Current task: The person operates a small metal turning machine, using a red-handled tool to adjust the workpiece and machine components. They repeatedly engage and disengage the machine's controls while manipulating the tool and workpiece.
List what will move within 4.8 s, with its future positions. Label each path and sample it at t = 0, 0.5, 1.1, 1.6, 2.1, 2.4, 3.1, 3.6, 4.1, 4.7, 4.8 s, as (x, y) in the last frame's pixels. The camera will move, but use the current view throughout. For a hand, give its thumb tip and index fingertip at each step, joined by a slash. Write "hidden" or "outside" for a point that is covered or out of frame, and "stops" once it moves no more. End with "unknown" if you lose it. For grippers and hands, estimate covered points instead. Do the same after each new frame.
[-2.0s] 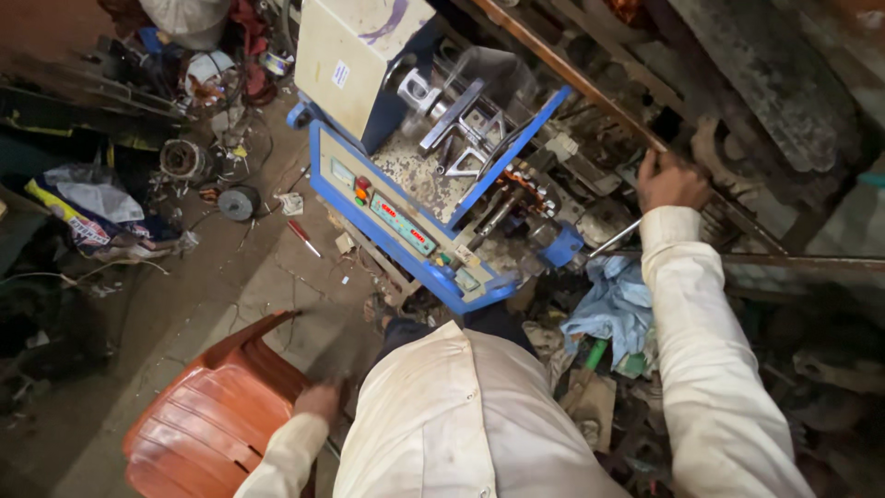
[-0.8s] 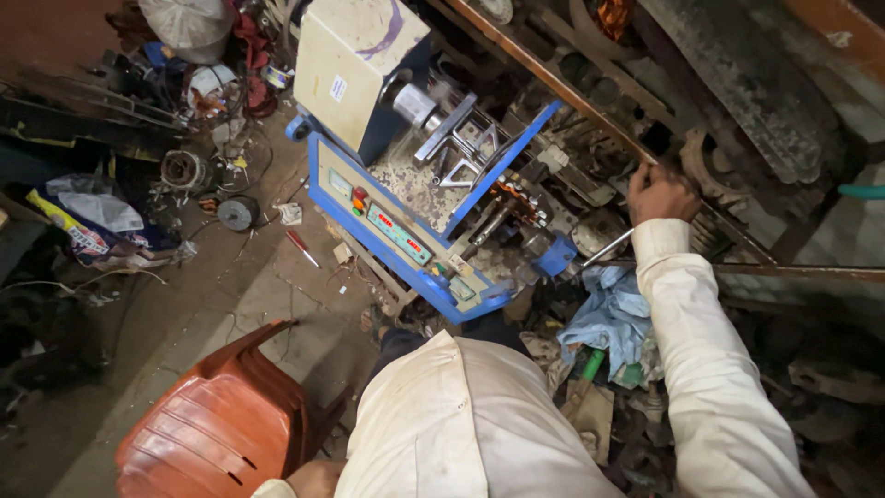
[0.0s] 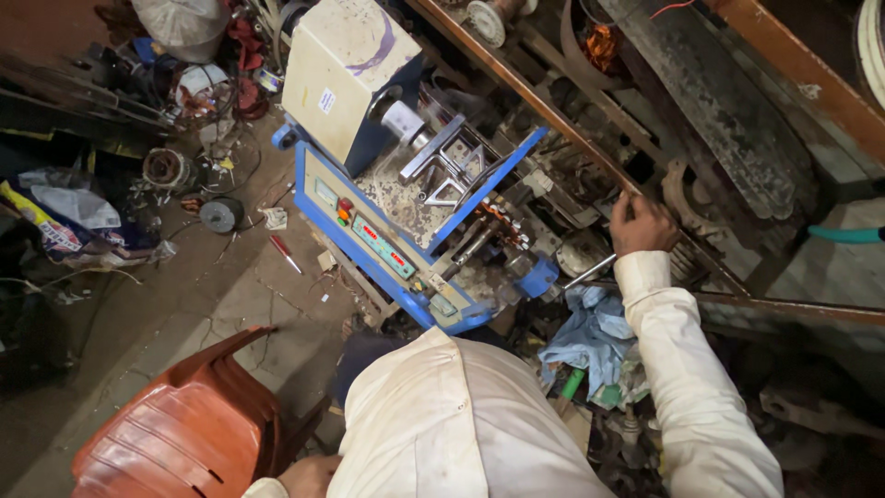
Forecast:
left hand: (330, 470)/(332, 455) (307, 470)/(306, 456) (461, 327)/(422, 273) (461, 284)/(456, 268) (461, 285)/(457, 268) (460, 290)/(456, 268) (455, 304)/(455, 272) stops

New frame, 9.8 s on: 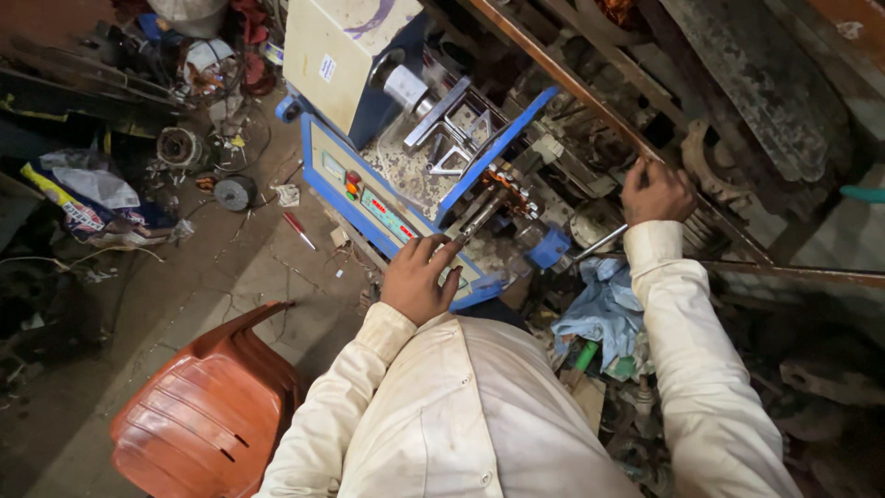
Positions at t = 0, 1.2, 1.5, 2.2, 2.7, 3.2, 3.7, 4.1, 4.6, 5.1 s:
red-handled metal lever: (624, 228) (622, 230) (622, 230) (622, 229) (636, 211) (636, 211) (636, 211) (636, 211) (636, 211) (602, 226)
left hand: (456, 272)/(459, 243) (435, 254)/(408, 215) (416, 219)/(376, 178) (391, 166)/(371, 139) (384, 125)/(381, 111) (406, 108)/(392, 89) (415, 97)/(398, 87) (402, 124)/(385, 100) (500, 163)/(497, 142) (501, 165)/(501, 134)
right hand: (642, 159)/(648, 170) (640, 161)/(644, 172) (638, 161)/(642, 172) (636, 159)/(642, 173) (536, 160)/(511, 147) (508, 154)/(502, 147) (501, 148)/(490, 147) (526, 157)/(519, 142) (544, 156)/(530, 142) (616, 178)/(620, 172)

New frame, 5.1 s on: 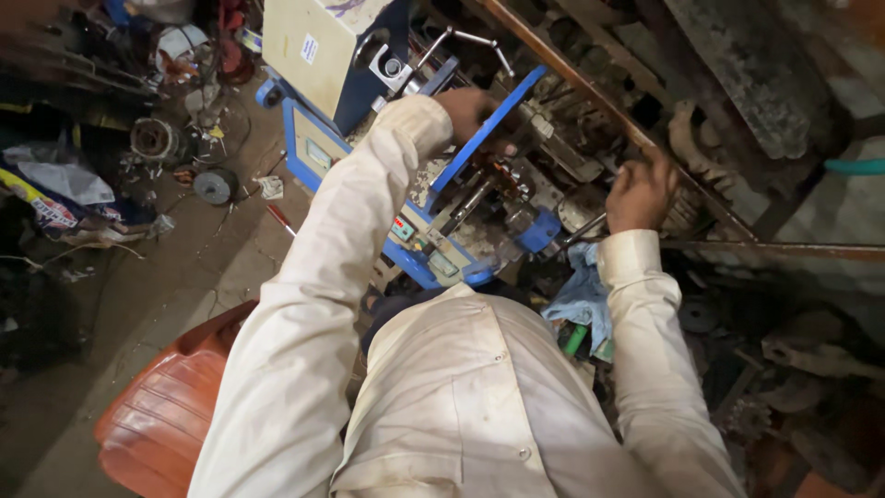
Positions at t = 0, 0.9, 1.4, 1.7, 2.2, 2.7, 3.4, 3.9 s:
red-handled metal lever: (604, 217) (618, 263) stops
left hand: (507, 156)/(504, 124) (509, 156)/(511, 107) (513, 125)/(509, 110) stops
right hand: (619, 168)/(624, 163) (542, 237)/(550, 226) (511, 173)/(513, 150) (509, 166)/(512, 145) (512, 164)/(517, 145) (510, 162)/(514, 145) (508, 162)/(513, 143) (505, 163)/(515, 135)

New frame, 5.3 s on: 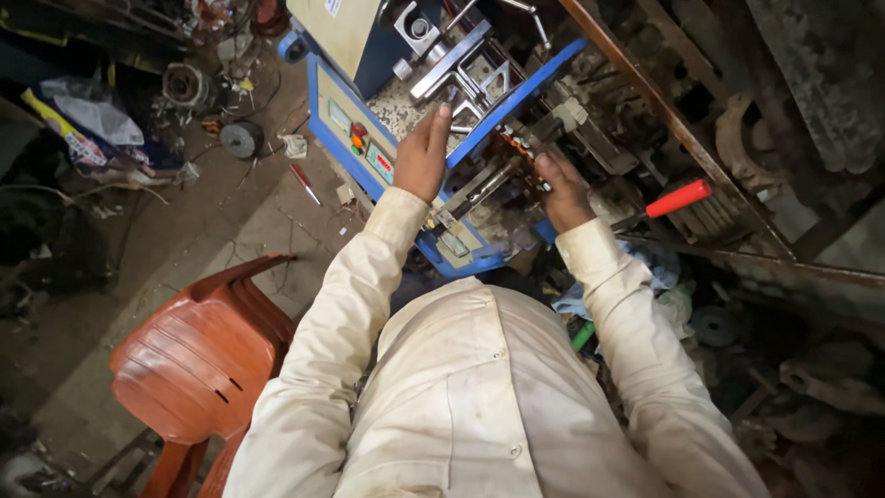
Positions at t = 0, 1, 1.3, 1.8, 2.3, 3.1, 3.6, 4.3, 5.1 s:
red-handled metal lever: (647, 212) (647, 212) (647, 212) (663, 211) (651, 209) (628, 211) (625, 207) (615, 198) (607, 188)
left hand: (444, 111)/(440, 108) (449, 113)/(458, 106) (448, 112)/(451, 109) (452, 103)/(449, 101) outside (445, 42)/outside (379, 151)/(396, 138) (428, 209)/(400, 185) (399, 183)/(376, 162)
right hand: (547, 159)/(531, 145) (545, 151)/(523, 150) (545, 152)/(524, 147) (650, 153)/(664, 168) (649, 144)/(659, 163) (650, 150)/(659, 164) (650, 150)/(658, 166) (655, 156)/(661, 168) (640, 147)/(650, 169)

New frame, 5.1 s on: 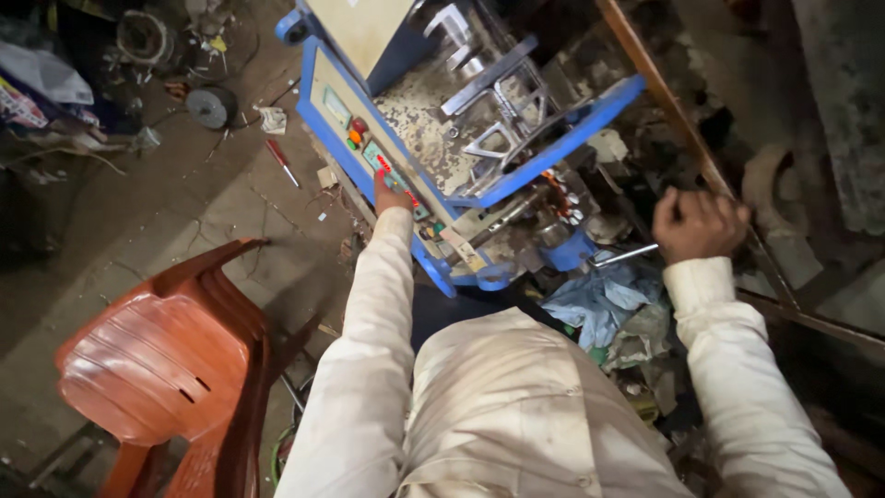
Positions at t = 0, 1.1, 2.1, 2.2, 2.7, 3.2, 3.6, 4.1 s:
red-handled metal lever: (655, 248) (656, 253) (667, 262) (670, 259) (674, 260) (673, 245) stops
left hand: (403, 187)/(379, 161) (463, 243)/(448, 196) (465, 250)/(448, 198) (465, 250)/(446, 197) (469, 248)/(450, 195) (472, 279)/(443, 220) (476, 313)/(469, 247) (476, 299)/(464, 251)
right hand: (677, 194)/(683, 216) (679, 190)/(684, 211) (687, 194)/(691, 217) (689, 193)/(694, 215) (691, 192)/(697, 214) (732, 179)/(720, 191) (728, 186)/(719, 199) (729, 185)/(720, 203)

